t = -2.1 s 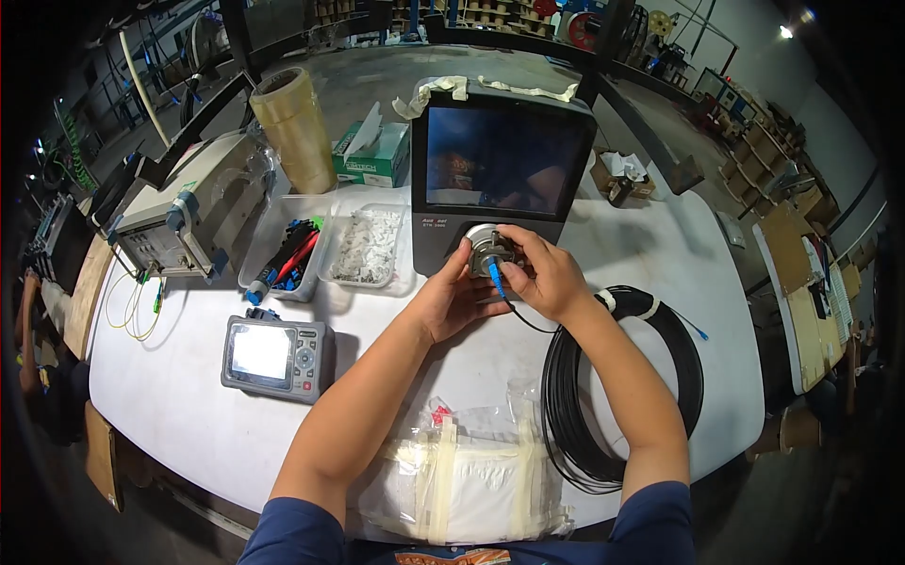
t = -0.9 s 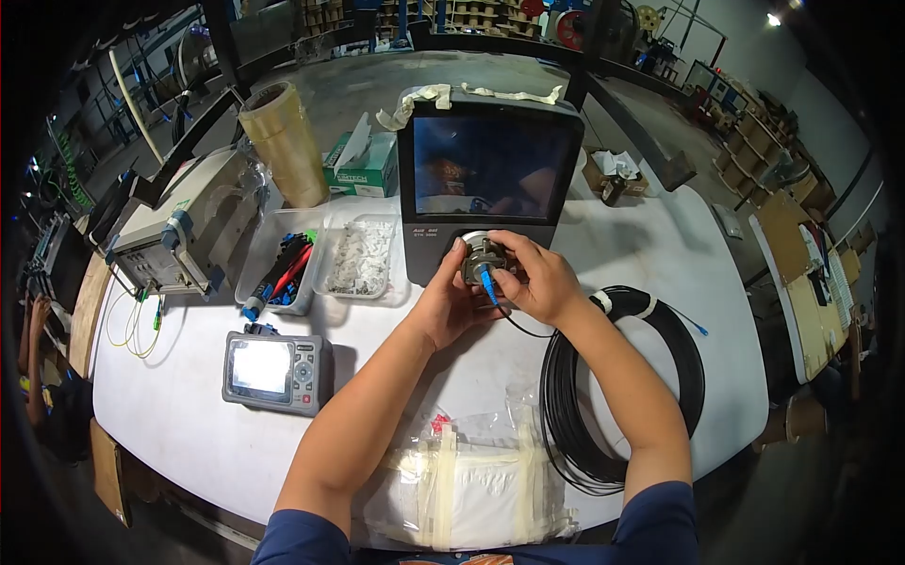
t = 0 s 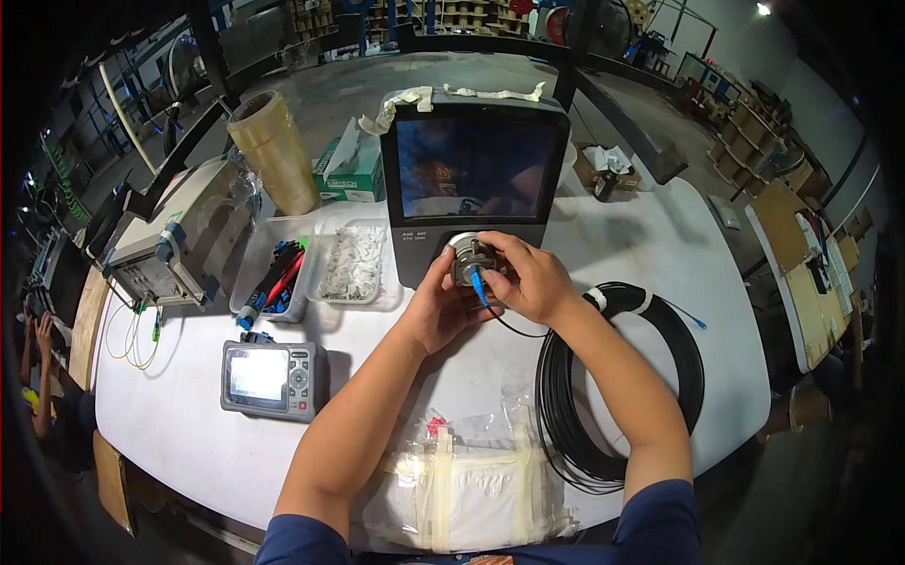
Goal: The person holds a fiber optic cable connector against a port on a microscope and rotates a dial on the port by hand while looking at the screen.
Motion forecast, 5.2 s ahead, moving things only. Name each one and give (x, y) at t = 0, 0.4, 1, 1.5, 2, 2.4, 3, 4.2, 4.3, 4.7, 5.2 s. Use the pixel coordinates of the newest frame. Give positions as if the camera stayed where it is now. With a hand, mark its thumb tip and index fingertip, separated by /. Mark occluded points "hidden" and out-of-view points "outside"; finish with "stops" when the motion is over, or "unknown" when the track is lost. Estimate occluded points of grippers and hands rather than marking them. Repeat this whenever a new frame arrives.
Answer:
right hand: (486, 274)/(485, 236) (497, 264)/(500, 250) (504, 263)/(511, 270) (505, 264)/(512, 271) (502, 262)/(512, 274) (504, 258)/(511, 267) (505, 252)/(512, 256) (501, 256)/(502, 253) (501, 257)/(500, 249) (497, 264)/(489, 239) (498, 264)/(490, 239)

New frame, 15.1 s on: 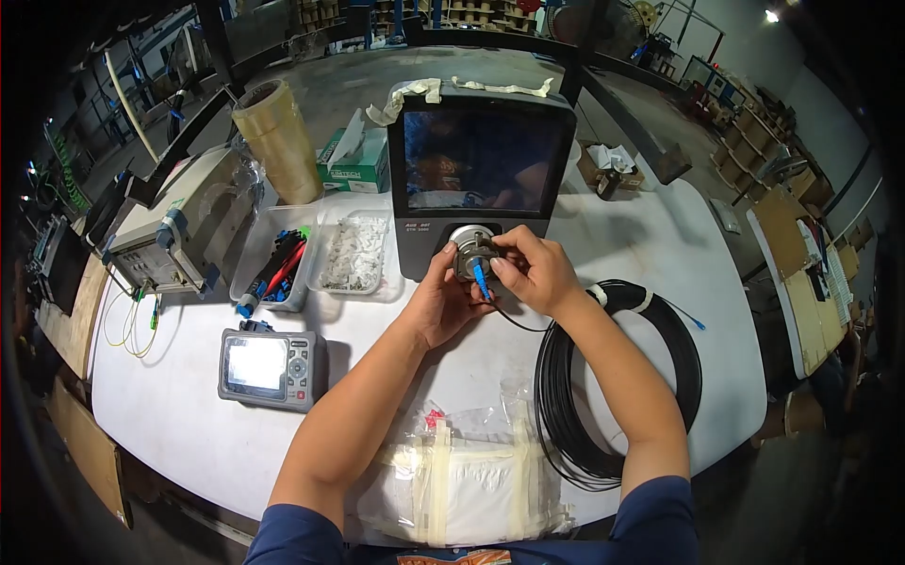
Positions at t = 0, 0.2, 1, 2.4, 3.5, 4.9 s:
right hand: (494, 261)/(500, 245) (494, 262)/(500, 244) (495, 262)/(496, 239) stops

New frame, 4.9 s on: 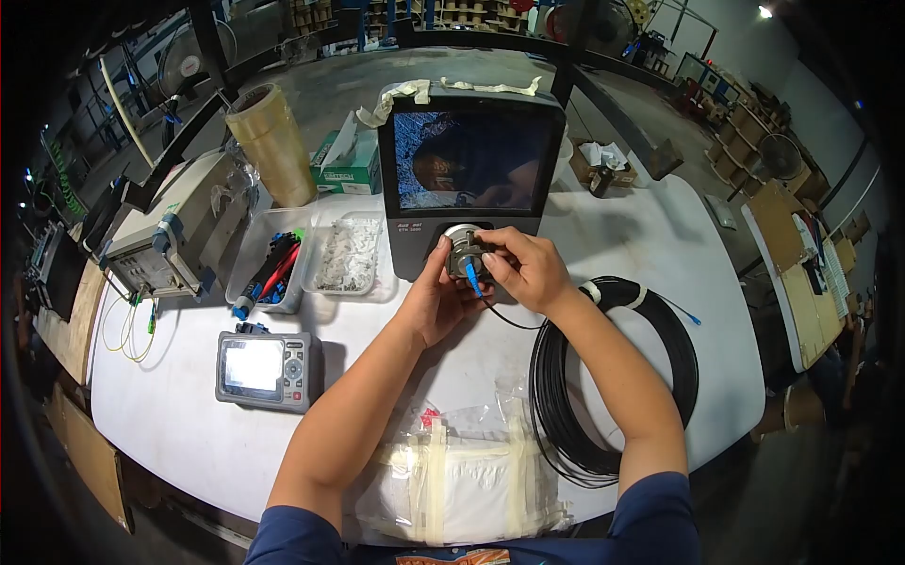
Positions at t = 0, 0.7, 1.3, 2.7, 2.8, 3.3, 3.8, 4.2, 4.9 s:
left hand: (439, 234)/(482, 259) (438, 234)/(486, 262) (438, 238)/(481, 262) (441, 237)/(474, 268) (441, 237)/(475, 269) (456, 266)/(455, 233) (458, 265)/(461, 236) (456, 262)/(457, 236) (451, 254)/(455, 237)
right hand: (489, 256)/(483, 234) (488, 257)/(487, 240) (487, 259)/(488, 235) (499, 252)/(504, 260) (500, 251)/(503, 258) (495, 263)/(485, 238) stops

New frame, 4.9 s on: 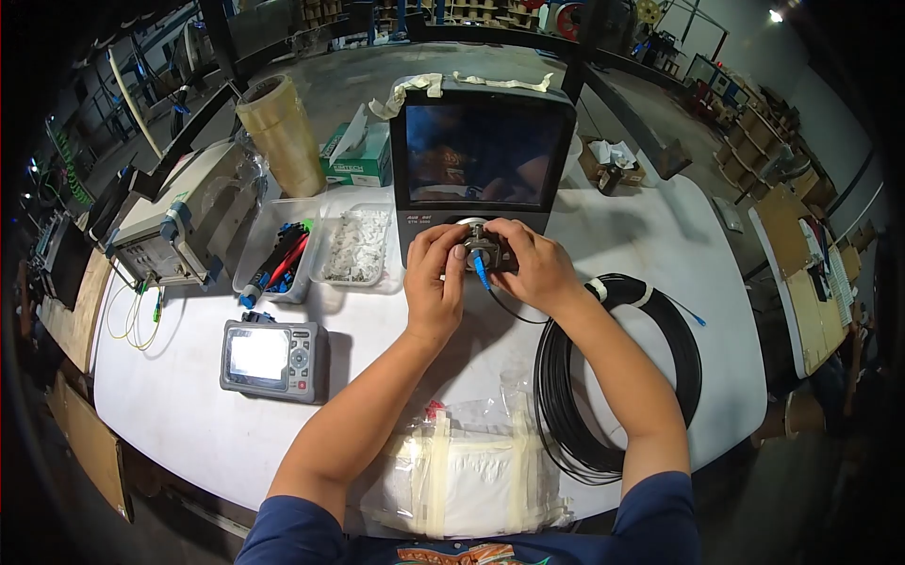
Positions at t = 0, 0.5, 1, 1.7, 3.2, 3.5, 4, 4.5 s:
right hand: (490, 265)/(493, 225) (495, 266)/(490, 224) (490, 266)/(488, 224) (487, 267)/(487, 221) (485, 274)/(496, 230) (499, 270)/(504, 235) (508, 250)/(509, 253) (507, 250)/(510, 254)

